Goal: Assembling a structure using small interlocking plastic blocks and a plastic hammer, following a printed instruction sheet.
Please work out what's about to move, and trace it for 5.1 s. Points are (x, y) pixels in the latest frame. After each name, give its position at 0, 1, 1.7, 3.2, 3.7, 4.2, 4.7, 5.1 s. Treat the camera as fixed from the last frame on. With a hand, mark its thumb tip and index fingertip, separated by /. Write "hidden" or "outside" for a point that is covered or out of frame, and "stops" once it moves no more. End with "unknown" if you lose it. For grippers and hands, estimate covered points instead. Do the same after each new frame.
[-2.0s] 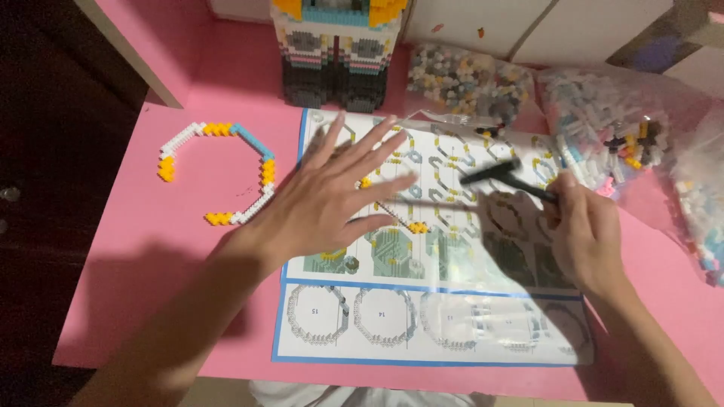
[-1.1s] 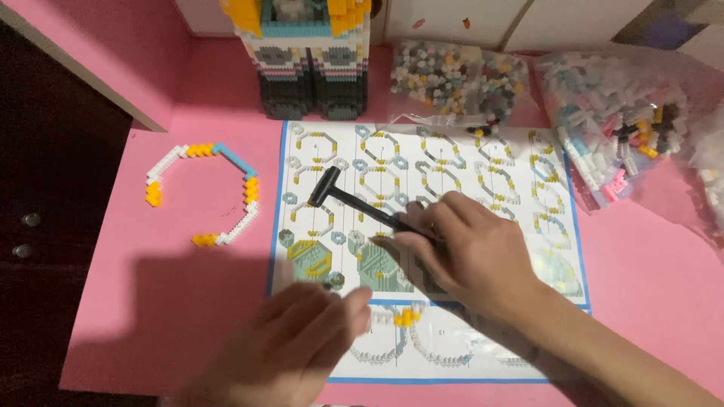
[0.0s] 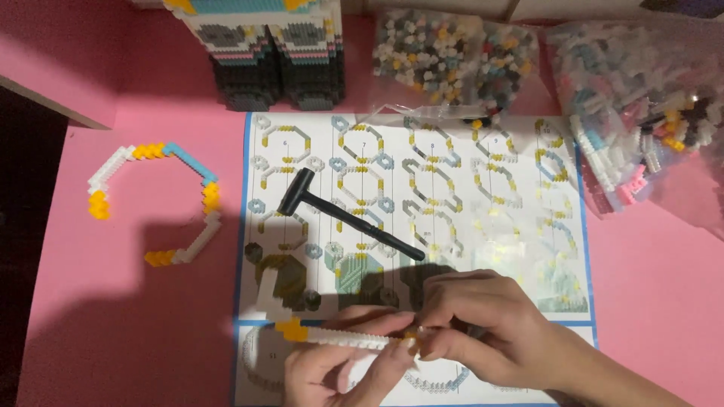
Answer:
white and yellow block strip: (345, 338) (312, 270) (296, 241) (320, 244) (306, 242) stops
small white block: hidden hidden hidden (711, 290) (384, 261) (385, 244) stops
left hand: (408, 342)/(407, 320) (373, 290)/(357, 270) (341, 256)/(368, 232) (364, 265)/(384, 255) (364, 265)/(377, 253) (362, 258)/(369, 283) (361, 257)/(378, 268) (362, 258)/(380, 255)
right hand: (424, 346)/(427, 340) (386, 315)/(393, 307) (401, 298)/(421, 302) (714, 290)/(703, 299) (395, 266)/(397, 266) (403, 247)/(385, 240) (400, 241)/(386, 253) (402, 244)/(389, 246)

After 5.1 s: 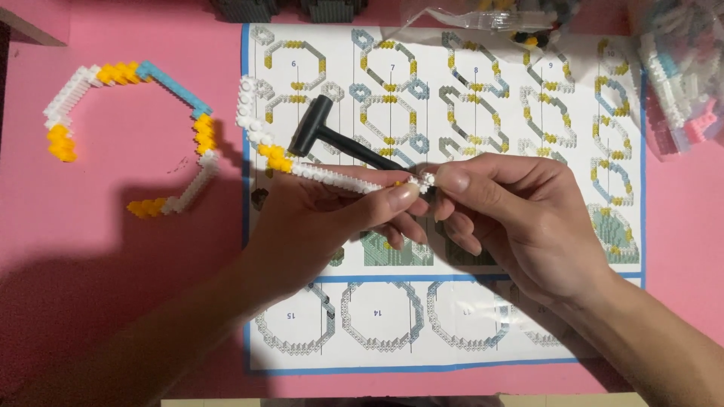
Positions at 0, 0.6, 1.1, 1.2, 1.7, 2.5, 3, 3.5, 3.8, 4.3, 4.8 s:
white and yellow block strip: (330, 177) (329, 176) (329, 174) (328, 173) (329, 175) (327, 176) (322, 186) (321, 189) (322, 189) (322, 181) (326, 182)
small white block: (428, 180) (423, 182) (421, 182) (422, 181) (423, 183) (422, 185) (419, 189) (418, 190) (422, 189) (433, 191) (421, 202)
left hand: (406, 196)/(423, 195) (407, 196)/(421, 193) (403, 194)/(421, 199) (402, 194)/(420, 194) (402, 194)/(421, 194) (401, 197)/(418, 196) (408, 197)/(419, 203) (405, 199)/(418, 200) (407, 197)/(415, 199) (406, 193)/(416, 220) (406, 193)/(413, 223)
right hand: (452, 180)/(433, 183) (447, 184)/(434, 186) (442, 188)/(432, 190) (445, 186)/(435, 190) (445, 185)/(432, 190) (442, 191)/(431, 191) (439, 195)/(426, 189) (435, 197)/(424, 189) (439, 202)/(425, 201) (451, 196)/(439, 214) (438, 207)/(426, 222)

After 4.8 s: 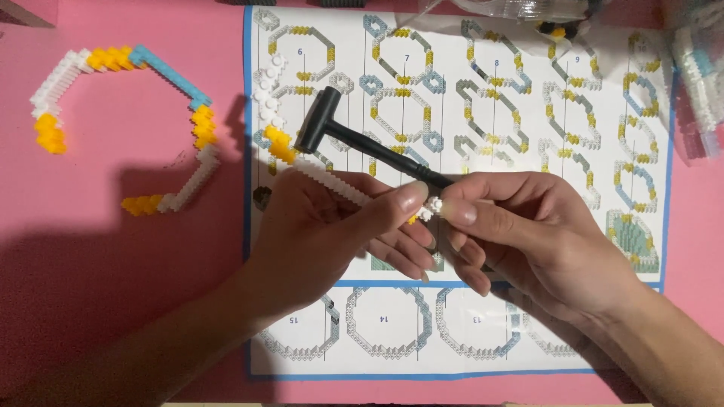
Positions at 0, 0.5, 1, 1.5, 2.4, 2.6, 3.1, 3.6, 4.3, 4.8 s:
black plastic hammer: (366, 144) (366, 144) (366, 144) (366, 144) (366, 144) (366, 144) (414, 133) (547, 86) (503, 163) (514, 159)
white and yellow block strip: (333, 182) (332, 179) (331, 179) (334, 181) (384, 164) (384, 172) (378, 173) (375, 171) (373, 164) (374, 162)
small white block: (434, 205) (436, 204) (432, 204) (429, 205) (476, 184) (466, 188) (459, 194) (452, 193) hidden hidden
left hand: (421, 197)/(427, 228) (421, 193)/(428, 231) (419, 197)/(425, 230) (419, 197)/(426, 230) (439, 243)/(375, 225) (399, 169)/(407, 169) (371, 150)/(390, 168) (359, 161)/(394, 167) (350, 180)/(369, 184) (350, 187)/(387, 172)
right hand: (452, 210)/(438, 225) (453, 209)/(442, 230) (451, 211)/(437, 224) (448, 213)/(439, 225) (495, 186)/(487, 208) (491, 191)/(475, 209) (495, 158)/(510, 126) (675, 112)/(658, 126) (601, 105)/(608, 160) (627, 97)/(634, 167)

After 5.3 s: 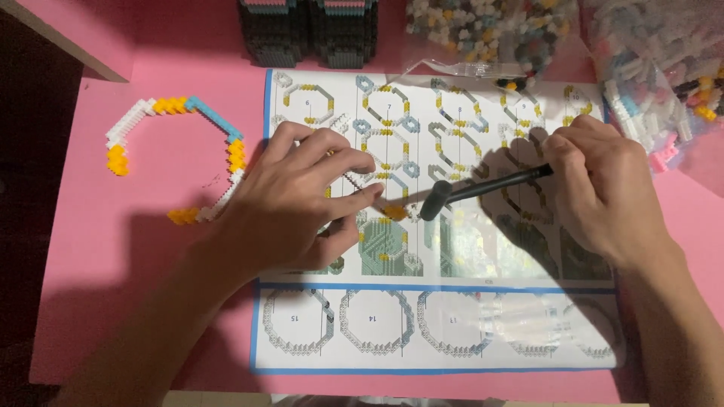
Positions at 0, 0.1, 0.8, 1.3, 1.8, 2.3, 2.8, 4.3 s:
black plastic hammer: (484, 187) (481, 187) (386, 172) (370, 186) stops
white and yellow block strip: (362, 188) (361, 188) (400, 257) (385, 233) (388, 212) (362, 217) (357, 202) (347, 164)
small white block: hidden hidden (482, 265) (464, 232) (449, 233) (438, 234) (433, 239) hidden
left hand: (347, 208)/(373, 196) (347, 208)/(376, 195) (386, 299)/(403, 279) (396, 261)/(388, 259) (428, 282)/(399, 268) (419, 246)/(388, 297) (398, 223)/(382, 280) (393, 216)/(407, 217)
right hand: (563, 138)/(581, 186) (562, 137)/(575, 187) (451, 192)/(455, 182) (456, 192)/(454, 197) (458, 219)/(461, 240) (444, 241)/(434, 251) (431, 261)/(423, 229) outside

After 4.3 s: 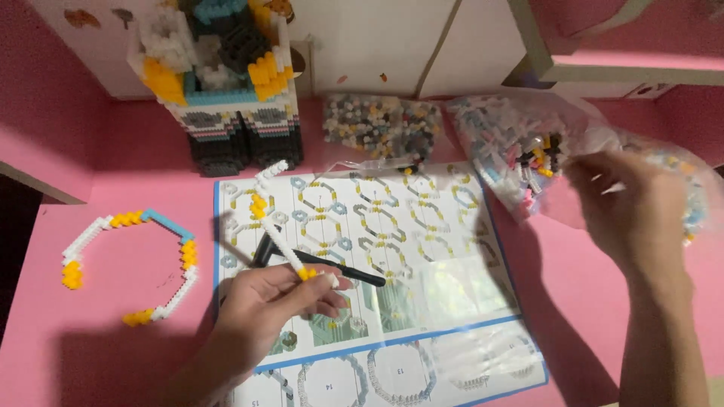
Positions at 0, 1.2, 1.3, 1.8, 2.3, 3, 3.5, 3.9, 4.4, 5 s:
white and yellow block strip: (283, 245) (293, 237) (293, 236) (293, 241) (294, 243) (300, 249) (304, 251) stops
white block piece: hidden (359, 277) (354, 276) (348, 288) (343, 297) (344, 304) (344, 310) (344, 310) (341, 307) (339, 305)
left hand: (326, 282)/(341, 280) (332, 282)/(335, 302) (333, 283)/(334, 301) (329, 285)/(296, 320) (327, 291)/(332, 308) (331, 297)/(334, 316) (332, 302)/(335, 321) (333, 302)/(334, 323) (333, 300)/(338, 316) (332, 300)/(300, 334)
right hand: (573, 170)/(569, 167) (364, 289)/(365, 281) (362, 287)/(361, 282) (360, 288)/(346, 287) (355, 298)/(343, 295) (355, 305)/(349, 305) (353, 308)/(348, 312) (353, 308)/(349, 314) (350, 306)/(356, 316) (347, 303)/(355, 315)

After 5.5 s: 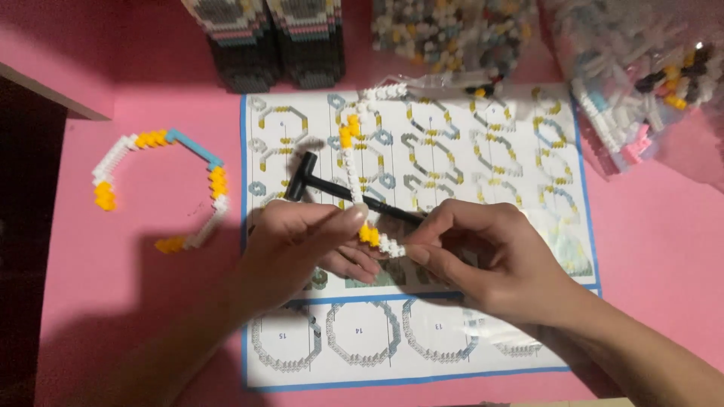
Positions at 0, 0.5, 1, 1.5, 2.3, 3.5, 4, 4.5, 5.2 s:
white and yellow block strip: (353, 184) (363, 187) (362, 200) (358, 244) (405, 268) (349, 274) (362, 284) (348, 274) (330, 260)
white block piece: (400, 250) (415, 247) (416, 253) (436, 284) (484, 258) hidden hidden (392, 325) hidden
left hand: (363, 217)/(374, 254) (374, 231)/(383, 248) (382, 248)/(379, 272) (378, 255)/(359, 297) (362, 207)/(382, 234) (363, 209)/(395, 235) (358, 212)/(383, 215) (362, 214)/(386, 218) (335, 187)/(393, 214)
right hand: (414, 252)/(420, 262) (399, 253)/(404, 265) (403, 259)/(405, 276) (416, 297)/(424, 296) (550, 144)/(473, 220) (454, 193)/(457, 209) (662, 128)/(664, 126) (654, 137)/(673, 131) (441, 194)/(432, 195)

